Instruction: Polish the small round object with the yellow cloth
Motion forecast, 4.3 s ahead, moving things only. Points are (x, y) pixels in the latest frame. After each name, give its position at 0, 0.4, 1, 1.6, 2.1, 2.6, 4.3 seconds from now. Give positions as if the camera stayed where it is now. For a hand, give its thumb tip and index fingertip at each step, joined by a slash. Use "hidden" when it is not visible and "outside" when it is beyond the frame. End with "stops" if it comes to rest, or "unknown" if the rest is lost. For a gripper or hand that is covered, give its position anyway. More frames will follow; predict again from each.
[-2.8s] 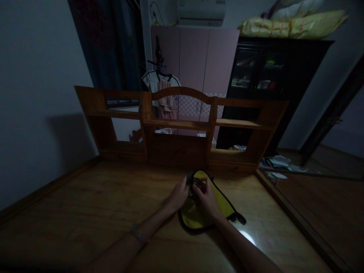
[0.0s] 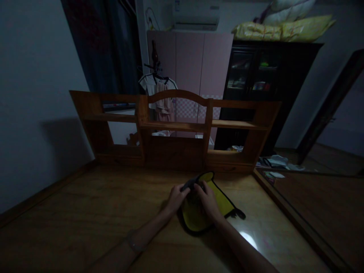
left hand: (190, 189)/(193, 189) (189, 184)/(193, 186) (190, 183)/(195, 185) (193, 187)/(194, 181) (190, 188)/(193, 183) (190, 188)/(192, 180) (189, 190)/(193, 178)

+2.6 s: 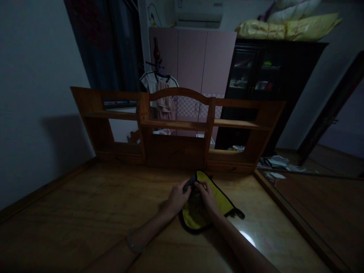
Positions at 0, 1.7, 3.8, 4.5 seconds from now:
left hand: (191, 187)/(193, 179) (190, 189)/(194, 177) (192, 189)/(195, 187) (192, 188)/(194, 192)

